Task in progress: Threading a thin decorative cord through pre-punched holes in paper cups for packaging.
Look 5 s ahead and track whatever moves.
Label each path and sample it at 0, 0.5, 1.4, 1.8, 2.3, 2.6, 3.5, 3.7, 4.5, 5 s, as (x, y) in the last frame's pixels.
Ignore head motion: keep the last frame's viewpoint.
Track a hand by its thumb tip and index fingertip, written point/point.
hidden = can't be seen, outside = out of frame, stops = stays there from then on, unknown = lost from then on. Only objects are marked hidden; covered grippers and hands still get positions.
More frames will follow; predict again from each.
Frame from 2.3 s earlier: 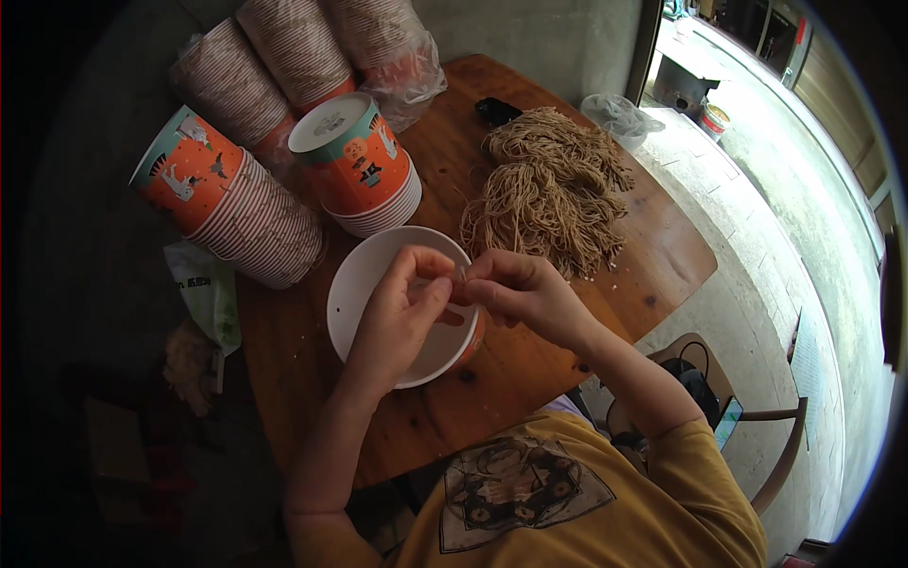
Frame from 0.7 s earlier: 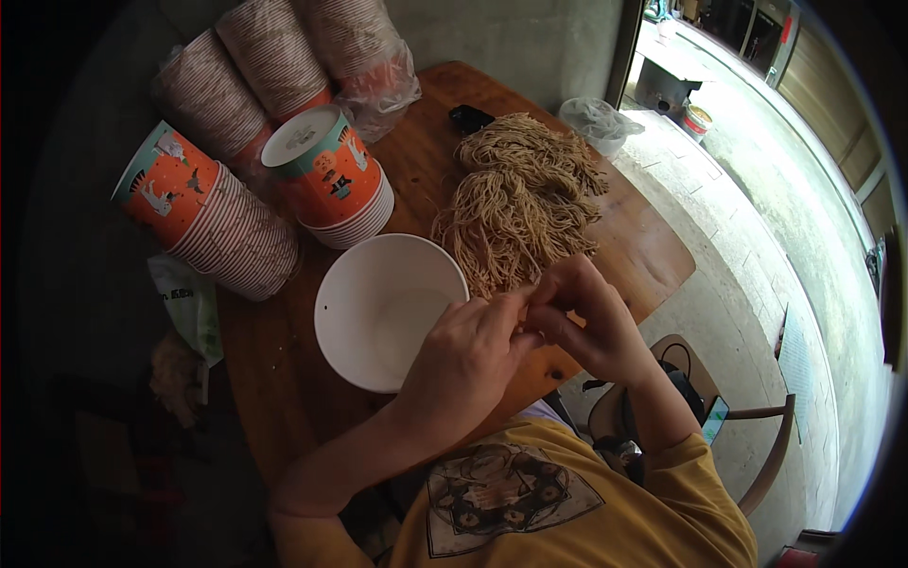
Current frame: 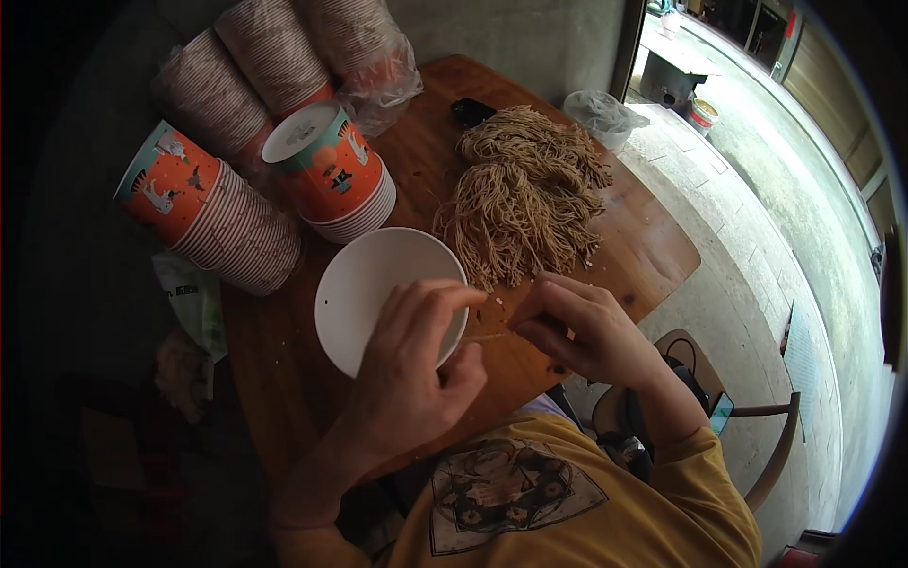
thin tan cord: (499, 335) (514, 343) (552, 313) (555, 325) (544, 331) (549, 332) (533, 347) (535, 345) (529, 342) (540, 303)
left hand: (479, 348)/(478, 312) (504, 349)/(509, 312) (513, 405)/(507, 366) (511, 397)/(509, 399) (481, 413)/(474, 410) (503, 412)/(504, 378) (476, 425)/(476, 414) (462, 399)/(485, 411) (472, 405)/(481, 401) (463, 337)/(446, 299)
right hand: (525, 333)/(527, 324) (523, 340)/(529, 324) (526, 397)/(529, 382) (529, 407)/(531, 390) (526, 400)/(521, 393) (525, 411)/(526, 398) (499, 419)/(500, 405) (499, 416)/(500, 404) (507, 404)/(509, 405) (511, 349)/(519, 354)

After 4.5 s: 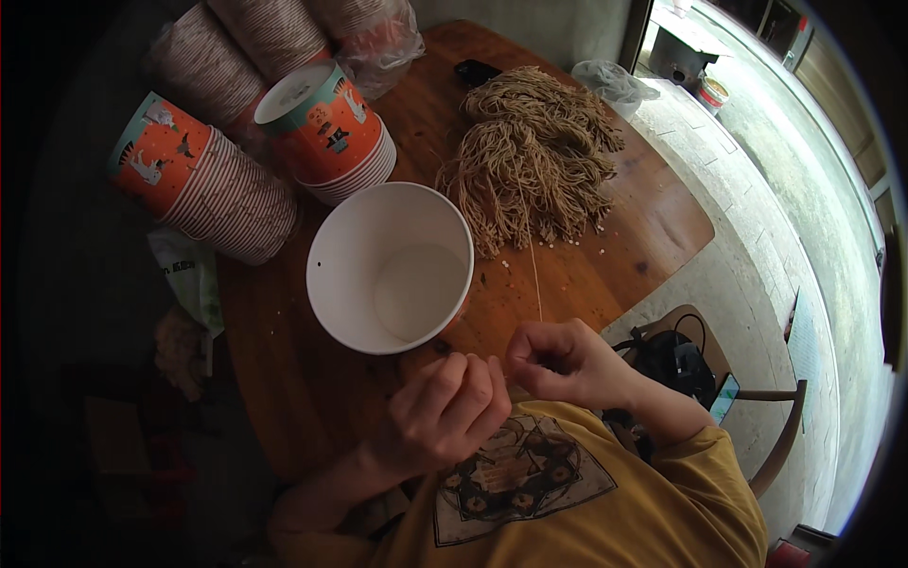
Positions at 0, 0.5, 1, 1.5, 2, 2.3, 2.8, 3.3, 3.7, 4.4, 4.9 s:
orange paper cup with white interior: (390, 268) (385, 264) (392, 275) (390, 278) (391, 298) (390, 283) (393, 276) (400, 271) (401, 271) (430, 275) (421, 275)
thin tan cord: (539, 307) (551, 264) (432, 266) (417, 276) (417, 285) (417, 282) (403, 296) (425, 293) (438, 285) (517, 256) (518, 236)
left hand: (476, 374)/(486, 371) (467, 300)/(449, 259) (372, 307)/(383, 244) (365, 319)/(379, 253) (349, 323)/(366, 277) (343, 328)/(363, 272) (352, 319)/(365, 270) (399, 314)/(406, 271) (404, 293)/(425, 275) (483, 277)/(488, 280) (505, 229)/(509, 230)
right hand: (514, 374)/(517, 375) (520, 313)/(528, 319) (448, 275)/(454, 276) (437, 276)/(445, 283) (429, 281)/(439, 292) (430, 280)/(435, 290) (422, 295)/(426, 297) (436, 293)/(449, 295) (445, 290)/(457, 289) (542, 272)/(543, 248) (520, 242)/(521, 233)

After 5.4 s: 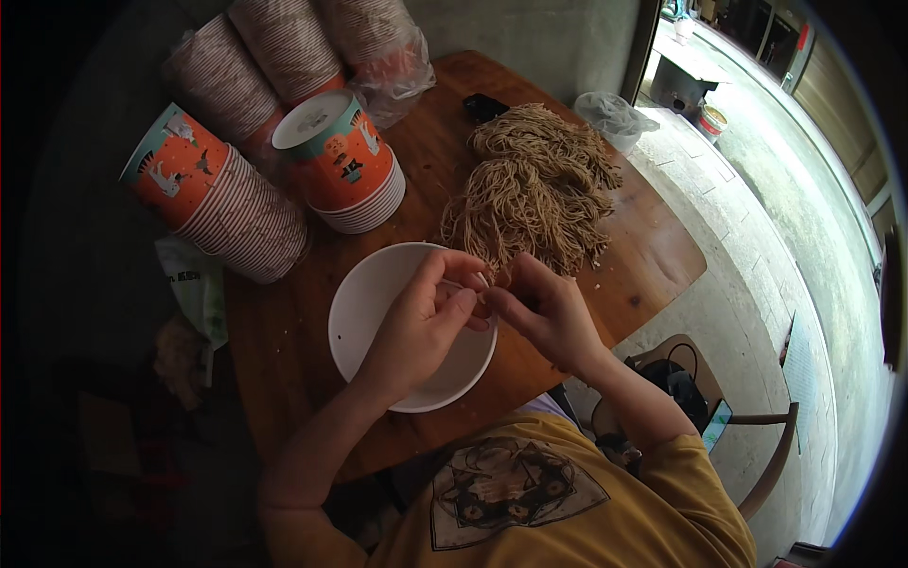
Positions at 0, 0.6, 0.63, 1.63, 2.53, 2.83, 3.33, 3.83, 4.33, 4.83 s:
orange paper cup with white interior: (413, 327) (437, 315) stops
thin tan cord: (484, 281) (505, 278) (511, 280) (523, 280) (531, 292) (522, 289) (504, 285) (514, 269) (524, 299) (516, 286)
left hand: (480, 288)/(486, 277) (510, 281)/(509, 285) (509, 279)/(509, 283) (517, 291)/(526, 300) (519, 296)/(529, 297) (499, 289)/(510, 285) (523, 281)/(530, 282) (520, 286)/(531, 290) (520, 283)/(526, 286) (518, 296)/(519, 279)
right hand: (490, 296)/(506, 291) (514, 286)/(510, 279) (519, 289)/(515, 280) (534, 272)/(541, 257) (534, 278)/(527, 268) (549, 294)/(544, 286) (523, 291)/(519, 275) (514, 245)/(505, 244) (531, 315)/(536, 307) (534, 291)/(527, 261)

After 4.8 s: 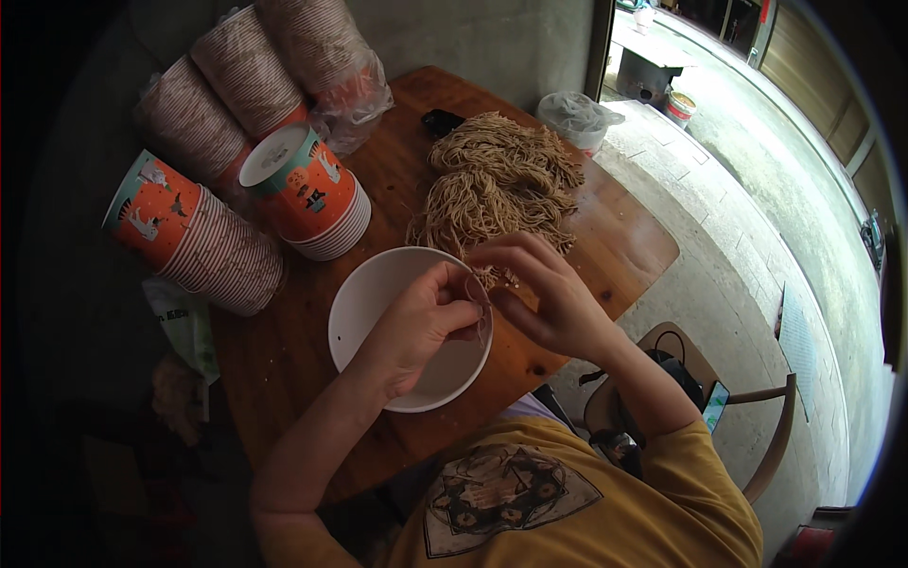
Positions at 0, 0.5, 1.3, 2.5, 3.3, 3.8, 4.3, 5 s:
left hand: (480, 304)/(480, 287) (481, 315)/(474, 293) (470, 309)/(477, 274) (471, 302)/(463, 293) stops
right hand: (494, 297)/(482, 269) (507, 298)/(505, 285) (488, 311)/(496, 298) (483, 311)/(487, 303) (499, 309)/(489, 298) (489, 293)/(481, 299) (495, 279)/(487, 300) (487, 304)/(492, 295)

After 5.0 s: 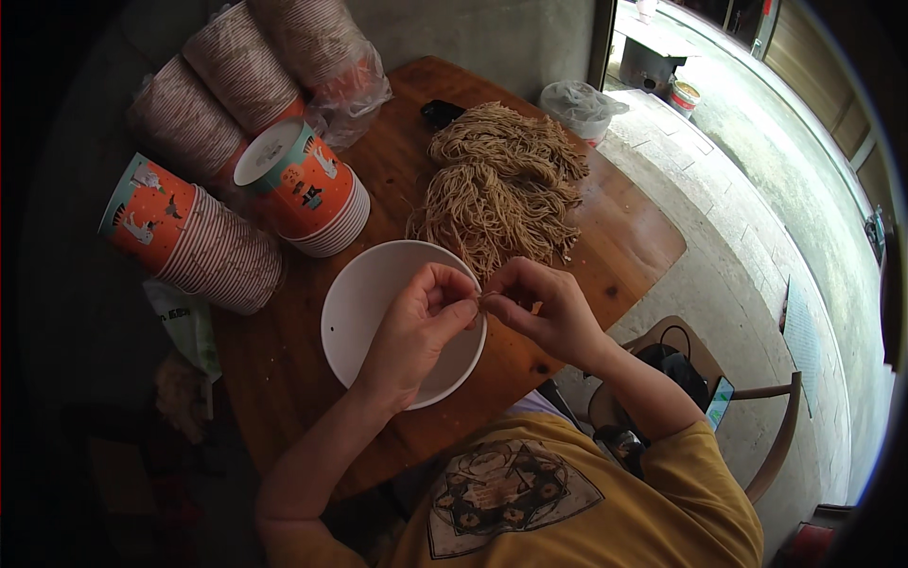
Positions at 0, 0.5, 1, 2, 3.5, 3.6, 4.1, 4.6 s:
orange paper cup with white interior: (403, 324) (403, 324) (403, 324) (403, 324) (396, 330) (377, 329) (374, 335) (363, 351)
thin tan cord: (481, 297) (484, 300) (480, 313) (479, 314) (489, 339) (481, 339) (467, 306) (474, 359)
left hand: (474, 303)/(466, 288) (474, 311)/(464, 295) (466, 316)/(465, 307) (467, 310)/(473, 297) (473, 351)/(489, 305) (465, 355)/(481, 305) (456, 380)/(457, 356) (456, 413)/(453, 393)
right hand: (489, 304)/(495, 294) (488, 306)/(494, 304) (485, 319)/(493, 311) (488, 323)/(492, 318) (503, 346)/(506, 338) (505, 350)/(504, 337) (471, 388)/(458, 383) (453, 441)/(438, 443)

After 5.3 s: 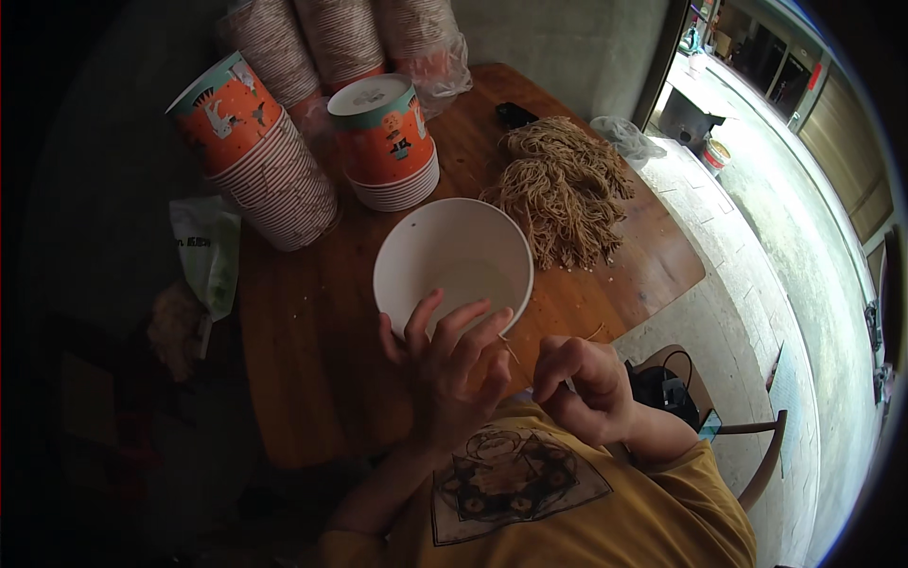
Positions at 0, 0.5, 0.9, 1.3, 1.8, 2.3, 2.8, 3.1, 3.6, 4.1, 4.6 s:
orange paper cup with white interior: (453, 274) (470, 275) (442, 253) (403, 270) (381, 285) (393, 273) (391, 269) (393, 268) (391, 266) (394, 264) (401, 267)
thin tan cord: (515, 358) (530, 366) (519, 347) (468, 235) (470, 234) (462, 263) (443, 257) (443, 257) (439, 251) (456, 254) (412, 251)
left hand: (498, 352)/(508, 325) (511, 351)/(520, 339) (443, 324)/(450, 312) (324, 273)/(327, 279) (314, 246)/(327, 252) (428, 330)/(427, 303) (430, 320)/(433, 287) (433, 322)/(437, 286) (427, 293)/(440, 289) (418, 267)/(416, 273) (462, 261)/(463, 263)
right hand: (545, 389)/(544, 394) (561, 397)/(562, 403) (614, 311)/(592, 314) (618, 210)/(588, 202) (662, 209)/(635, 225) (497, 324)/(497, 320) (459, 317)/(461, 312) (454, 315)/(453, 310) (449, 307)/(448, 300) (488, 313)/(487, 305) (474, 282)/(481, 271)

